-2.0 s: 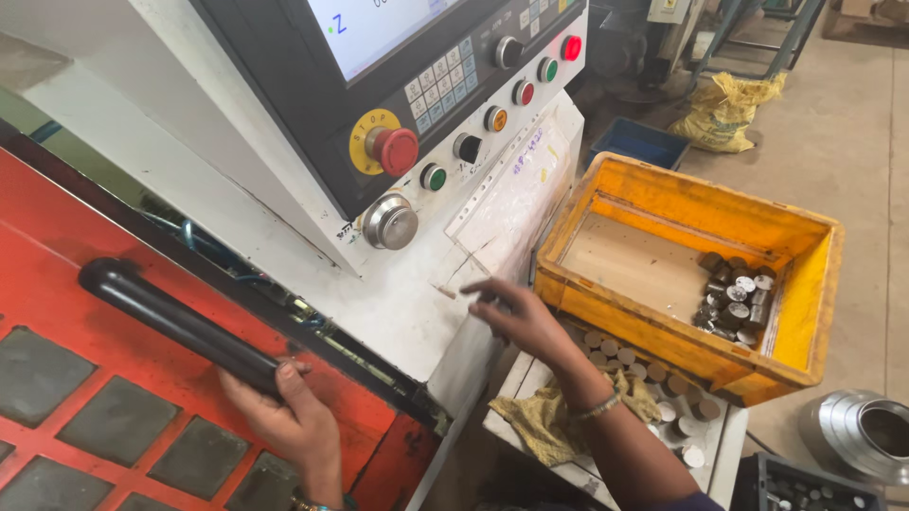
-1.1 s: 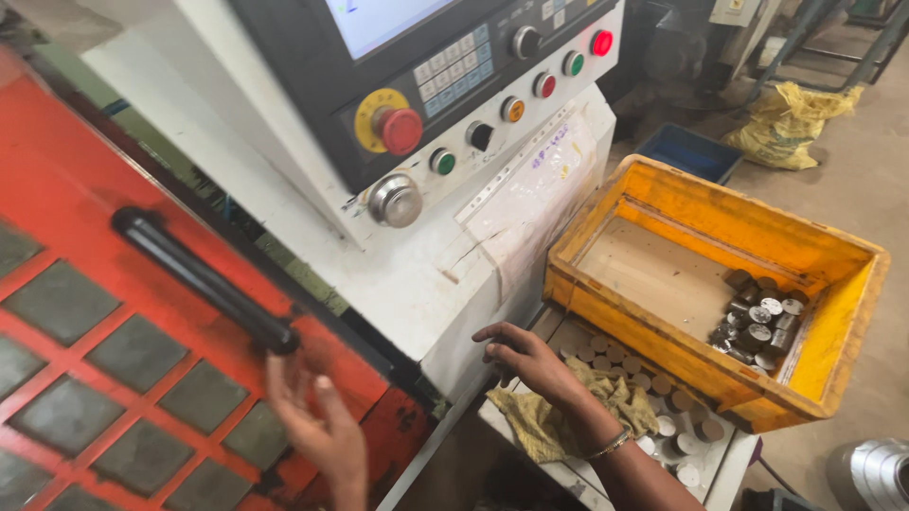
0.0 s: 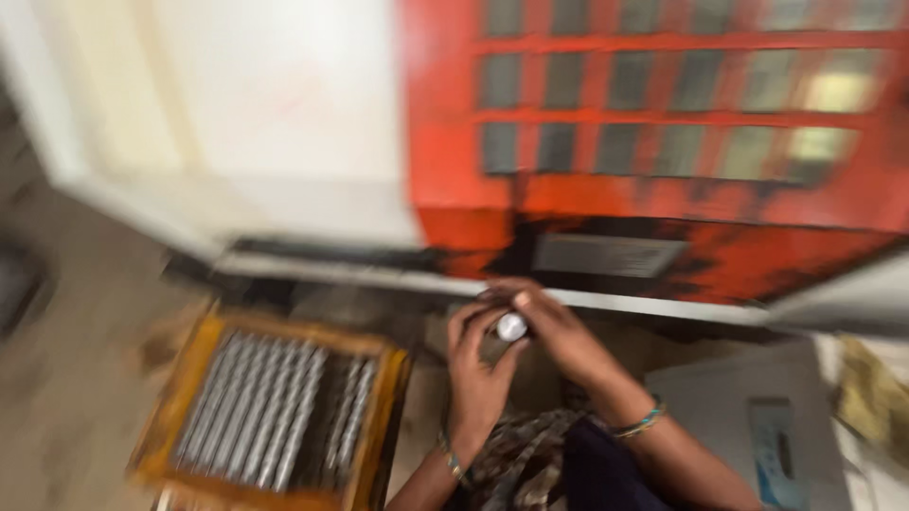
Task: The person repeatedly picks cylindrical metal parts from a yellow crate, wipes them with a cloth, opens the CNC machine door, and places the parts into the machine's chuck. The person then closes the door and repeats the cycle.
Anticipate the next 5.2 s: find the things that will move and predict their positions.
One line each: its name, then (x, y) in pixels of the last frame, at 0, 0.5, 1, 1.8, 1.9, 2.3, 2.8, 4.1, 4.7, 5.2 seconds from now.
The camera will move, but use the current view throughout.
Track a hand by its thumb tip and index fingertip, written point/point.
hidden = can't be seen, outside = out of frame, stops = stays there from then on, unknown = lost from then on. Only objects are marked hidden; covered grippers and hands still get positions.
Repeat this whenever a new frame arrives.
machined metal cylinder: (511, 328) (404, 378) (336, 460) hidden hidden hidden hidden hidden hidden hidden
left hand: (522, 343)/(503, 313) (411, 399)/(378, 381) (347, 459)/(325, 460) (348, 479)/(340, 472) (353, 477)/(347, 470) (383, 479)/(376, 463) (389, 462)/(388, 449) (403, 440)/(403, 439) (410, 445)/(409, 443) (369, 398)/(356, 389)
right hand: (518, 296)/(492, 288) (424, 366)/(407, 354) (443, 426)/(423, 411) (453, 417)/(437, 397) (453, 416)/(436, 397) (453, 411)/(432, 392) (457, 407)/(437, 387) (454, 416)/(433, 396) (459, 418)/(442, 399) (453, 418)/(434, 394)

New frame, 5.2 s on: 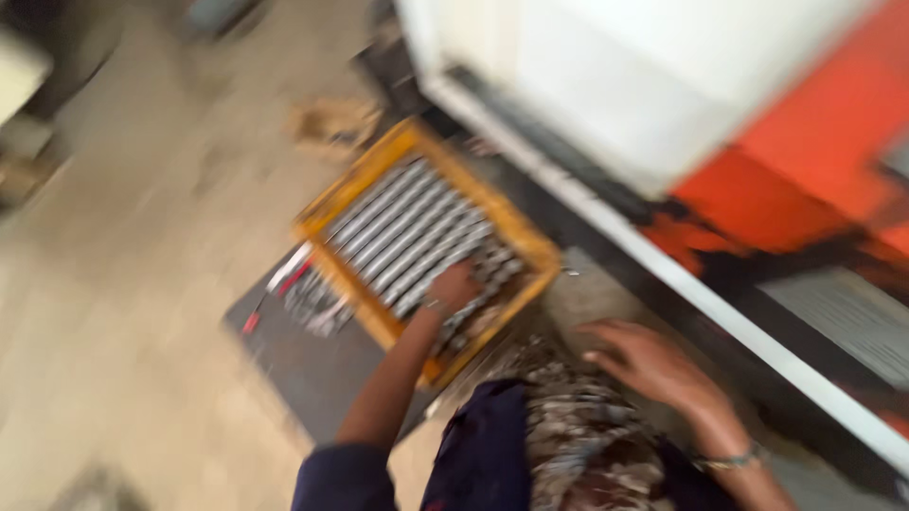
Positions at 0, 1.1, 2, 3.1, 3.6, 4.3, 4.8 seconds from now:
left hand: (481, 286)/(471, 272) (688, 270)/(690, 256) outside outside outside outside outside
right hand: (586, 361)/(574, 328) outside outside outside outside outside outside

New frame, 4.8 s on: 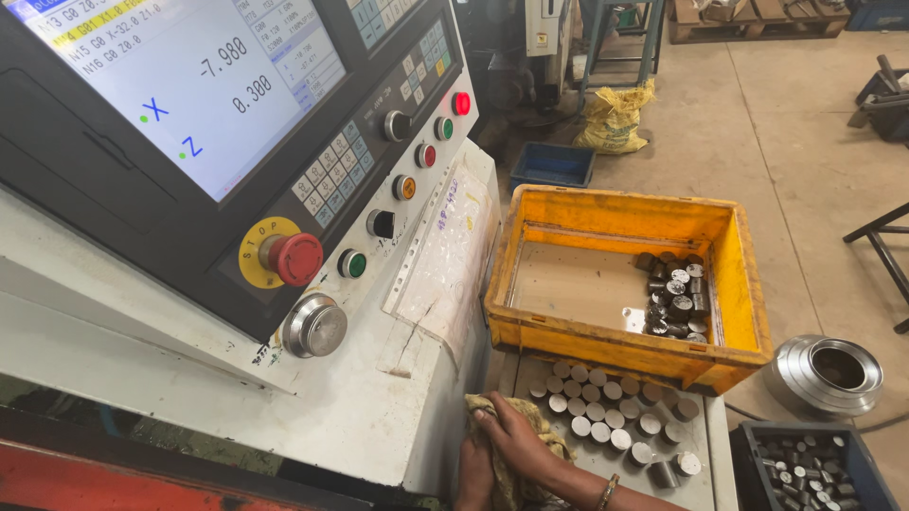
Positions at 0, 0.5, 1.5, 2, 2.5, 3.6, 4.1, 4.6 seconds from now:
red sliding machine door with black handle: (92, 483) (92, 483) (92, 483) (92, 483) (92, 483) (92, 483) outside outside
dirty yellow cloth: (511, 447) (510, 447) (481, 424) (534, 454) (539, 457) (527, 485) stops
metal cylinder blank: (538, 387) (538, 387) (538, 387) hidden hidden (473, 448) outside outside
left hand: (481, 424)/(498, 425) (488, 426)/(500, 432) (493, 427)/(479, 413) (528, 457)/(501, 414) (533, 469)/(512, 421) unknown
right hand: (479, 412)/(476, 404) (478, 418)/(477, 405) (486, 427)/(494, 412) (518, 417)/(513, 394) (543, 399)/(534, 380) (477, 454)/(459, 430) outside outside

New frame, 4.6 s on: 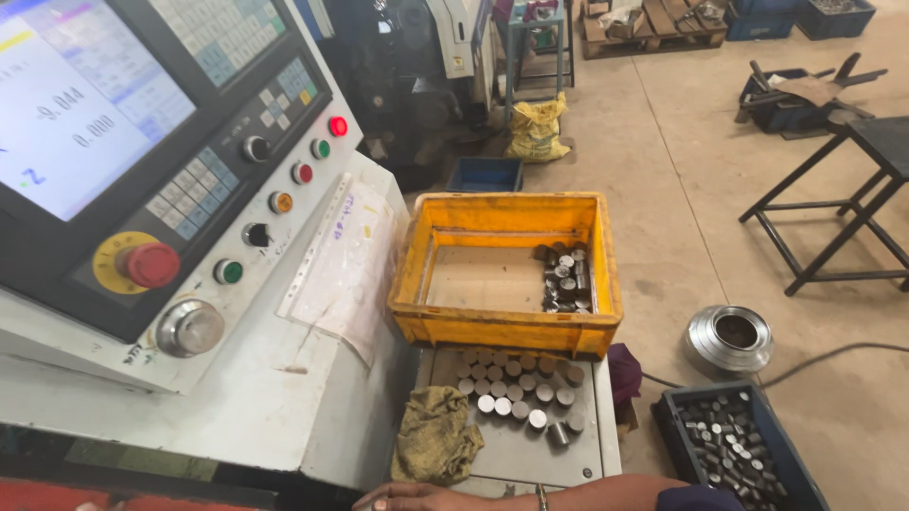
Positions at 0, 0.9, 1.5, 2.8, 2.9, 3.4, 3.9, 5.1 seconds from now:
red sliding machine door with black handle: (85, 500) outside outside outside outside outside outside outside
metal cylinder blank: (367, 504) outside outside outside outside outside outside outside
left hand: (136, 432)/(110, 430) (122, 462)/(49, 459) (116, 468)/(38, 470) (119, 471)/(54, 473) (119, 472)/(54, 474) (119, 474)/(52, 478) (124, 469)/(51, 477) (144, 469)/(82, 477)
right hand: (384, 497)/(362, 507) outside outside outside outside outside outside outside

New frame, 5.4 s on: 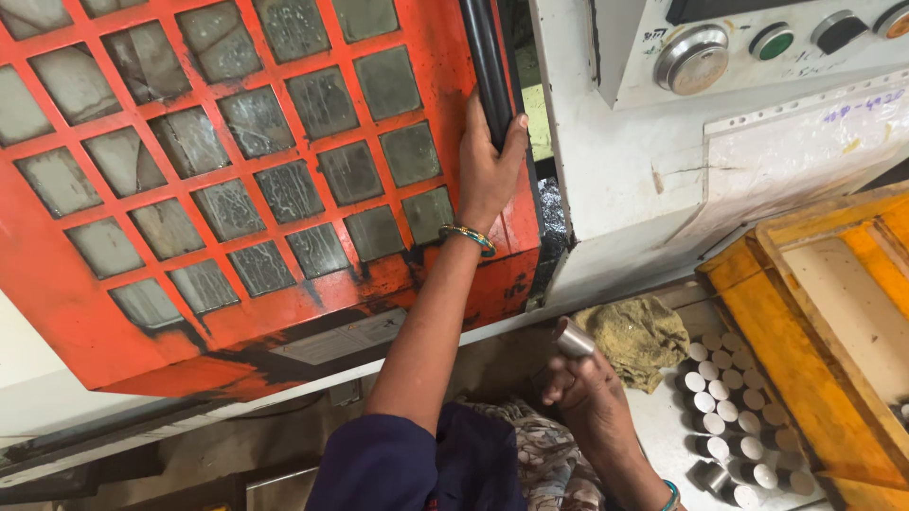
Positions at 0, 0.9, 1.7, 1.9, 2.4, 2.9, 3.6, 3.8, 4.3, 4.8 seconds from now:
red sliding machine door with black handle: (234, 149) (251, 166) (222, 146) (230, 146) (224, 126) (224, 122) outside outside outside outside
metal cylinder blank: (574, 341) (581, 361) (565, 378) (576, 384) (560, 405) (504, 459) (351, 480) (322, 494) (328, 337) (340, 131)
left hand: (523, 117)/(494, 78) (521, 116)/(493, 77) (522, 115)/(506, 87) (522, 113)/(510, 91) (535, 113)/(524, 104) (535, 112)/(519, 102) (299, 182)/(296, 174) (212, 194)/(212, 196) (109, 225)/(116, 240) (134, 242)/(118, 241)
right hand: (591, 359)/(569, 341) (615, 352)/(561, 348) (601, 377)/(549, 355) (611, 375)/(553, 366) (591, 395)/(540, 397) (540, 442)/(495, 438) (364, 475)/(356, 455) (330, 503)/(321, 471) (322, 342)/(314, 320) (341, 119)/(336, 117)

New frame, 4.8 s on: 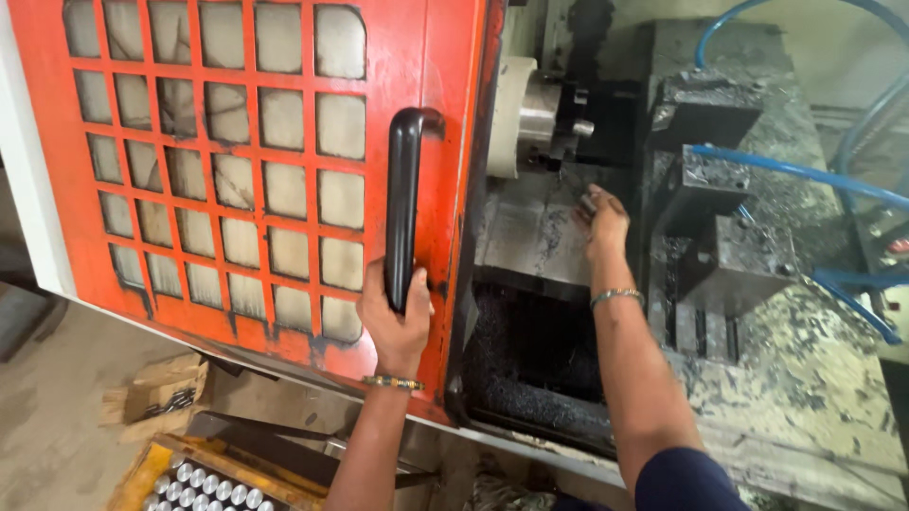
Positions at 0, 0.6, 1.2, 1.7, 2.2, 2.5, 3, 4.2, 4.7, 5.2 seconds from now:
red sliding machine door with black handle: (227, 177) (251, 174) (255, 179) (260, 185) (260, 182) (269, 183) (270, 186) (280, 163) stops
metal cylinder blank: (588, 203) (593, 180) (597, 160) (591, 143) (585, 136) stops
left hand: (421, 270)/(408, 262) (425, 288)/(410, 278) (421, 290)/(406, 281) (425, 289)/(408, 282) (419, 285)/(403, 279) (420, 283)/(402, 278) (420, 281)/(403, 277) (401, 294)/(396, 278) (393, 293)/(392, 281) (393, 293)/(394, 282)
right hand: (596, 193)/(589, 188) (593, 121)/(585, 148) (611, 138)/(607, 132) (592, 131)/(590, 133) (594, 129)/(593, 132) (594, 131)/(591, 131) (592, 131)/(591, 137) (594, 124)/(590, 148) stops

